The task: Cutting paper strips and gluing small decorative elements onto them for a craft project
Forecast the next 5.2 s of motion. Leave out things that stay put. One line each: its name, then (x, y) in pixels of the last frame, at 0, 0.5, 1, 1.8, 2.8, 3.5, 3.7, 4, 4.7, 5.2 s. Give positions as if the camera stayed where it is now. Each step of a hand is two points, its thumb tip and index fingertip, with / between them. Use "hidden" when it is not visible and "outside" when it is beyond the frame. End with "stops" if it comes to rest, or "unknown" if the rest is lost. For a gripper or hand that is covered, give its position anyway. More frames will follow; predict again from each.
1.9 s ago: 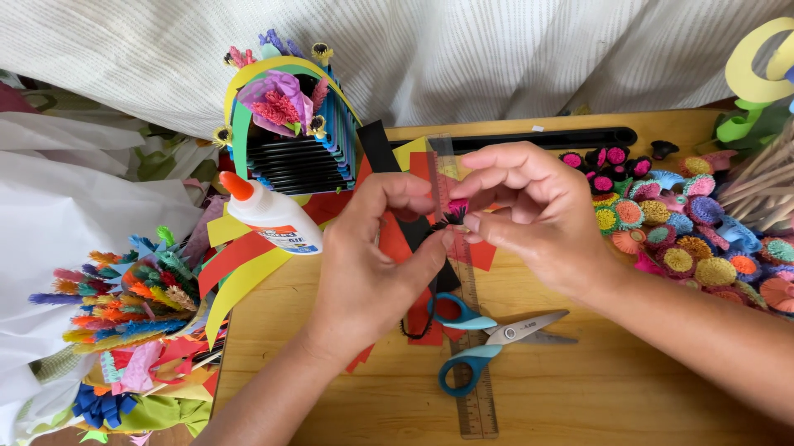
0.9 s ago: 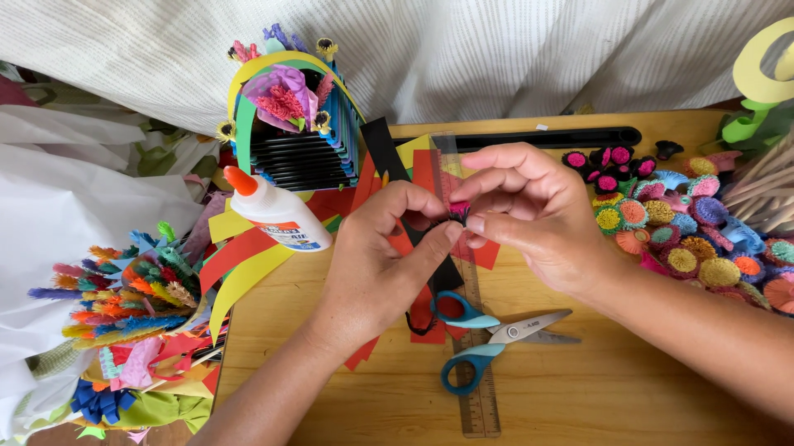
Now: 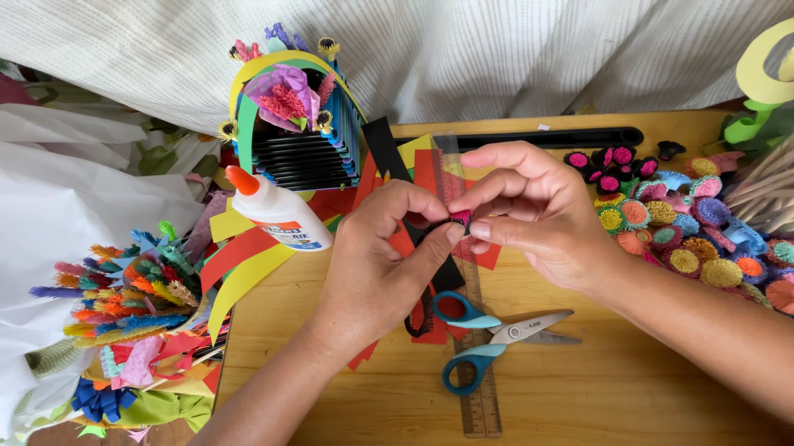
pink paper roll with black fringed strip: (459, 222) (456, 222) (441, 204) (443, 206) (455, 225) (466, 229) (469, 217) stops
left hand: (455, 225)/(444, 228) (457, 225)/(454, 211) (440, 205)/(429, 197) (443, 212)/(430, 205) (448, 220)/(442, 217) (452, 217)/(456, 227) (460, 226)/(450, 212) (452, 236)/(454, 227) (448, 232)/(451, 227) (444, 233)/(450, 233)
right hand: (473, 231)/(466, 165) (473, 228)/(477, 198) (474, 213)/(458, 203) (465, 223)/(453, 207) (472, 236)/(469, 224) (467, 235)/(474, 221) (469, 223)/(479, 214) (471, 218)/(478, 211) (469, 224)/(476, 217) (470, 228)/(475, 220)

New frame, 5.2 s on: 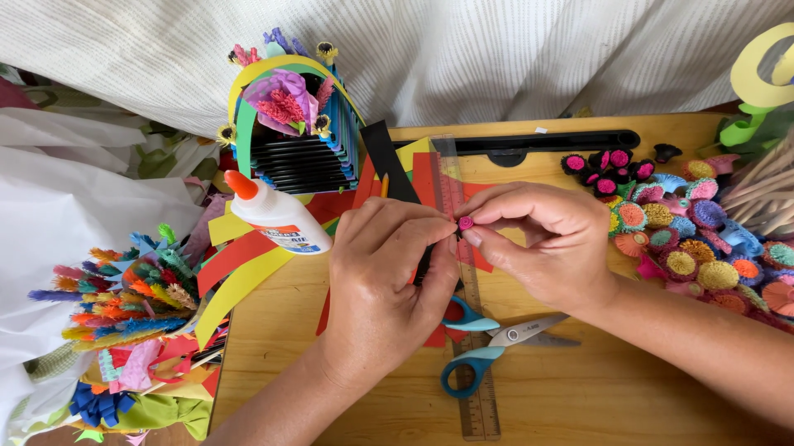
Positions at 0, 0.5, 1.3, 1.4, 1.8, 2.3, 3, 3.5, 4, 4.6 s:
pink paper roll with black fringed strip: (465, 224) (466, 224) (467, 230) (466, 231) (467, 230) (454, 221) (458, 224) (461, 232) (459, 242) (458, 242)
left hand: (444, 236)/(450, 236) (450, 242)/(455, 235) (456, 233)/(457, 228) (456, 235)/(457, 230) (456, 232)/(457, 228) (441, 221)/(447, 205) (447, 242)/(467, 205) (457, 240)/(462, 222) (449, 237)/(458, 235) (443, 239)/(452, 239)
right hand: (470, 231)/(475, 222) (468, 231)/(475, 224) (475, 231)/(475, 224) (475, 232)/(474, 226) (484, 238)/(473, 227) (486, 224)/(464, 216) (462, 240)/(467, 238) (472, 236)/(475, 238) (465, 255)/(478, 246) (463, 253)/(476, 245)

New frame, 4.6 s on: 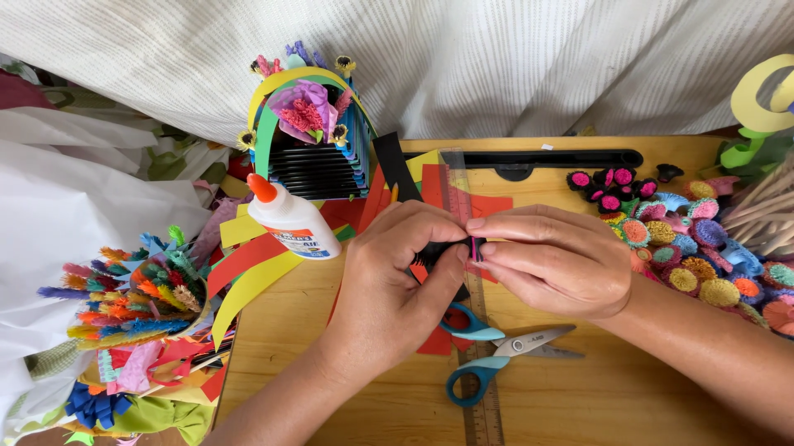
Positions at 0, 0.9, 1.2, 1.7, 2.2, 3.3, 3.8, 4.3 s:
pink paper roll with black fringed strip: (470, 249) (463, 261) (461, 262) (469, 254) (472, 252) (473, 246) (455, 251) (482, 244)
left hand: (457, 246)/(466, 245) (439, 250)/(461, 251) (447, 254)/(463, 253) (476, 254)/(473, 246) (467, 247)/(468, 248) (467, 242)/(468, 237) (476, 244)/(466, 236) (486, 241)/(485, 237)
right hand: (474, 261)/(487, 253) (477, 258)/(484, 259) (475, 259)/(479, 258) (483, 256)/(500, 249) (479, 256)/(491, 246) (468, 250)/(480, 236) (478, 248)/(478, 234) (502, 228)/(462, 187)

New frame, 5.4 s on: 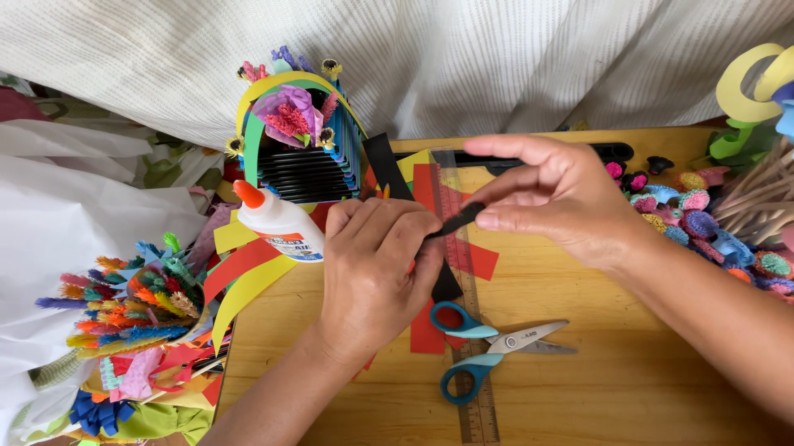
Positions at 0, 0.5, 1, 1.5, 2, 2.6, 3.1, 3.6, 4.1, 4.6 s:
pink paper roll with black fringed strip: (454, 223) (471, 192) (471, 239) (469, 246) (467, 248) (466, 248) (466, 246) (462, 233) (462, 235) (457, 230)
left hand: (433, 229)/(434, 229) (426, 222)/(432, 222) (452, 234)/(450, 193) (465, 260)/(462, 244) (466, 256)/(455, 259) (465, 252)/(458, 257) (463, 255)/(440, 233) (461, 248)/(430, 221) (459, 248)/(432, 217) (456, 242)/(428, 213)
right hand: (483, 225)/(466, 151) (514, 172)/(504, 112) (484, 257)/(483, 157) (471, 262)/(480, 196) (463, 267)/(473, 210) (464, 264)/(487, 207) (465, 268)/(504, 172) (454, 252)/(479, 189) (473, 245)/(483, 157) (455, 252)/(463, 204)

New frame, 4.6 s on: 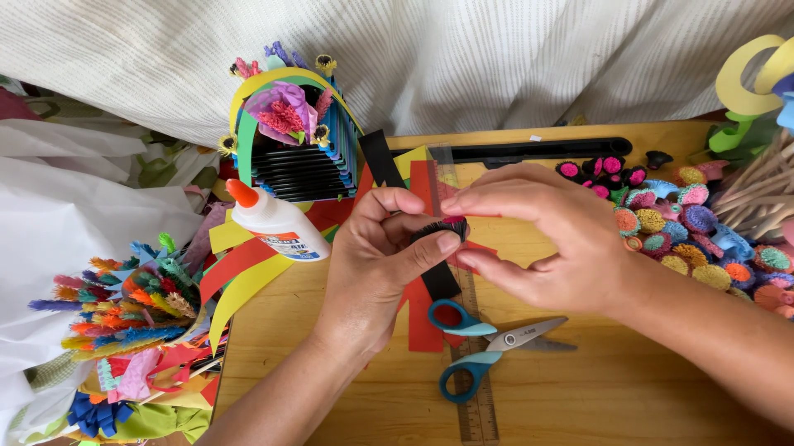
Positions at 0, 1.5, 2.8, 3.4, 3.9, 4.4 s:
left hand: (451, 240)/(423, 211) (451, 244)/(421, 199) (456, 249)/(435, 194) (457, 244)/(417, 196) (446, 246)/(423, 188) (448, 239)/(422, 189)
right hand: (450, 250)/(457, 201) (455, 248)/(477, 184) (464, 263)/(492, 135) (448, 241)/(461, 196) (456, 237)/(471, 167) (455, 245)/(469, 163)

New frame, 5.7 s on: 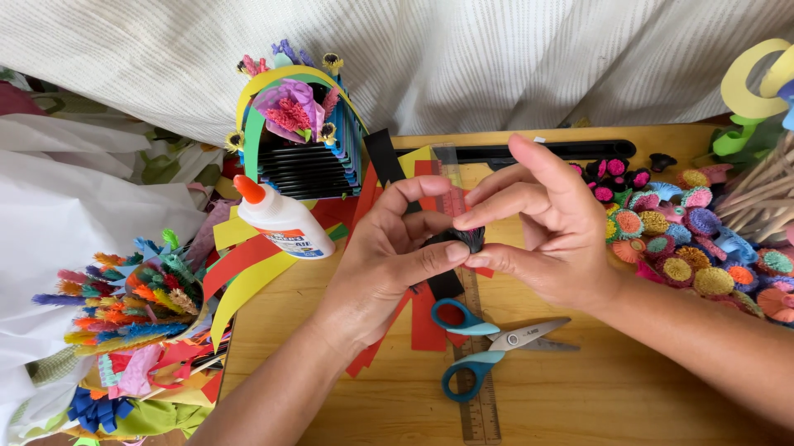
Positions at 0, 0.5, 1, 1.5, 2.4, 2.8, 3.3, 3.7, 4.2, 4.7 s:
left hand: (463, 251)/(447, 191) (459, 246)/(430, 182) (466, 248)/(433, 193) (462, 241)/(456, 231) (457, 237)/(452, 241) (461, 239)/(455, 243) (463, 239)/(457, 246) (466, 242)/(453, 239) (461, 243)/(434, 195) (464, 239)/(424, 195)
right hand: (473, 261)/(518, 138) (459, 252)/(470, 173) (463, 239)/(453, 219) (469, 229)/(459, 208) (466, 248)/(462, 219) (470, 256)/(467, 223) (472, 259)/(469, 225) (471, 265)/(471, 226) (462, 262)/(460, 218) (455, 239)/(451, 212)

